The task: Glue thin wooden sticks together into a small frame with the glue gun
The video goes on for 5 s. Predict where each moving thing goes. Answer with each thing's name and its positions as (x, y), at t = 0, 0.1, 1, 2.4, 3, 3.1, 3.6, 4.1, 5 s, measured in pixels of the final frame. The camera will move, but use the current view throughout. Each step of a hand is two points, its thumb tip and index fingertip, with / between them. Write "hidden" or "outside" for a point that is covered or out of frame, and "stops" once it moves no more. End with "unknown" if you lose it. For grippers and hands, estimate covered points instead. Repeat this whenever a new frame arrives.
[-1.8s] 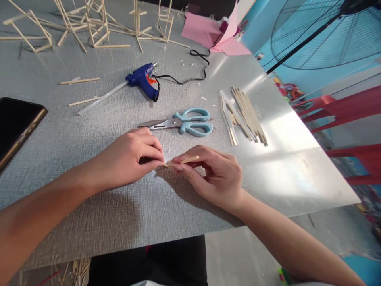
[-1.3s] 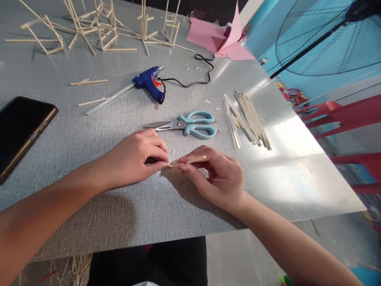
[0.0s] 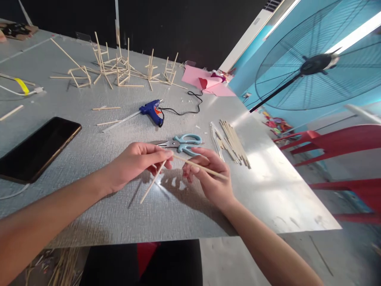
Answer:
joined thin wooden sticks: (175, 156) (180, 165) (182, 174) (174, 171) (174, 172) (173, 172) (174, 169) (183, 167) (181, 166)
left hand: (176, 154)/(173, 166) (178, 160)/(176, 171) (184, 177)/(179, 183) (173, 174)/(169, 183) (174, 172)/(169, 179) (173, 172)/(168, 178) (174, 170)/(171, 175) (177, 172)/(173, 177) (156, 158)/(163, 143)
right hand: (190, 168)/(193, 152) (187, 172)/(190, 160) (184, 172)/(185, 173) (173, 173)/(170, 179) (173, 174)/(172, 177) (173, 174)/(172, 177) (190, 154)/(189, 156) (190, 154)/(187, 160) (193, 151)/(190, 162)

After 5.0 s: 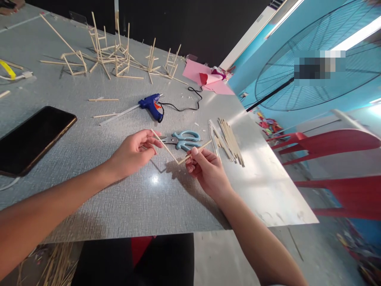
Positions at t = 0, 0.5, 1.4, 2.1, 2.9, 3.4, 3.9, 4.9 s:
joined thin wooden sticks: (179, 162) (175, 158) (173, 162) (175, 158) (176, 158) (175, 157) (176, 159) (177, 153)
left hand: (154, 153)/(162, 139) (148, 138)/(153, 125) (166, 164)/(164, 164) (166, 161)/(165, 160) (167, 162)/(164, 162) (167, 160)/(167, 160) (168, 163)/(169, 163) (167, 159)/(167, 158)
right hand: (192, 147)/(188, 158) (185, 151)/(184, 158) (177, 160)/(178, 166) (179, 159)/(177, 155) (178, 160)/(176, 158) (173, 163)/(170, 162) (173, 163)/(171, 164) (182, 159)/(177, 152)

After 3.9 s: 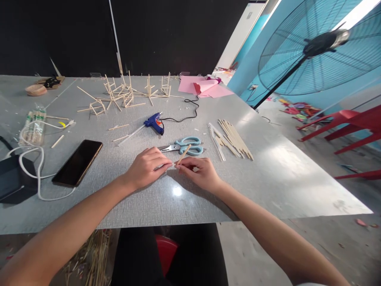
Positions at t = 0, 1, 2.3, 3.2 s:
joined thin wooden sticks: (178, 162) (178, 157) (209, 133) (202, 150)
blue hot glue gun: (154, 122) (154, 122) hidden (159, 157)
right hand: (177, 166)/(176, 167) (181, 161)/(178, 157) (220, 130)/(214, 135) (207, 159)/(210, 159)

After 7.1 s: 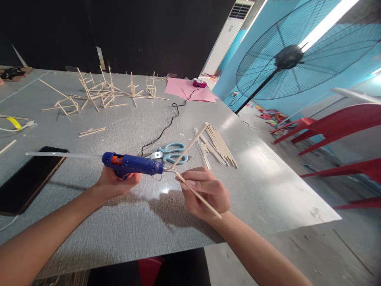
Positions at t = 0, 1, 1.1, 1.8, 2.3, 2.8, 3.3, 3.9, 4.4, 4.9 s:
joined thin wooden sticks: (177, 171) (180, 166) (179, 165) (177, 153) (174, 156) (173, 157) (171, 158) (174, 155) stops
blue hot glue gun: (131, 164) (126, 152) (125, 150) (140, 169) (143, 176) stops
right hand: (183, 183)/(186, 185) (189, 180)/(193, 183) (189, 178)/(193, 181) (182, 163)/(184, 164) (179, 165)/(180, 165) (178, 167)/(177, 166) (178, 169)/(174, 168) (179, 166)/(179, 165) (177, 169)/(174, 168) (178, 166)/(180, 167)

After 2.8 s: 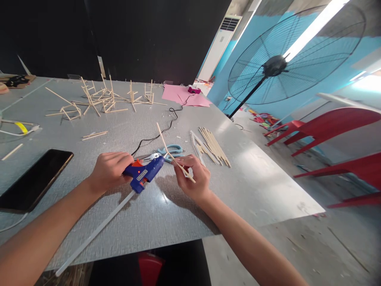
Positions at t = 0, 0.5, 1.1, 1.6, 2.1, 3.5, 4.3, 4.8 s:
joined thin wooden sticks: (171, 156) (170, 158) (172, 154) (170, 156) (171, 155) (169, 153) (158, 167) (157, 168)
blue hot glue gun: (144, 173) (144, 173) (144, 172) (145, 173) (145, 173) (118, 135) (114, 137) (114, 137)
left hand: (129, 166)/(128, 170) (130, 165)/(128, 170) (130, 165)/(128, 171) (135, 164)/(128, 171) (131, 165)/(128, 171) (115, 147)/(115, 134) (151, 171)/(151, 167) (147, 170)/(148, 171)
right hand: (175, 165)/(175, 164) (176, 167)/(172, 166) (176, 165)/(176, 163) (175, 167)/(172, 166) (176, 165)/(178, 165) (175, 154)/(175, 158) (160, 170)/(164, 172) (160, 172)/(164, 174)

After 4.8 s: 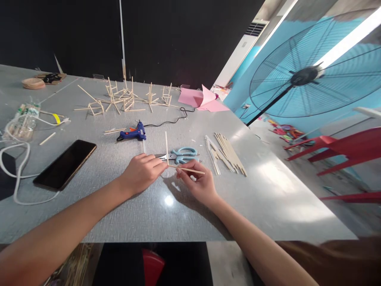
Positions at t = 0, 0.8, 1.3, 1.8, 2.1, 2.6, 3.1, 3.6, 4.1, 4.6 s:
joined thin wooden sticks: (174, 166) (181, 157) (190, 147) (192, 152) (194, 150) (183, 160) stops
left hand: (164, 167)/(165, 168) (172, 194)/(170, 198) (191, 249)/(195, 251) outside/(120, 278) (176, 161)/(170, 154) (176, 160)/(175, 158) (175, 163)/(177, 162) (174, 164)/(175, 166) (183, 187)/(184, 190) (176, 163)/(178, 163)
right hand: (178, 169)/(180, 172) (188, 158)/(188, 164) (201, 147)/(197, 152) (200, 156)/(192, 164) (202, 155)/(195, 156) (188, 163)/(188, 163) (185, 167)/(187, 165) (185, 166)/(186, 165) (187, 164)/(188, 163) (188, 164)/(189, 164)

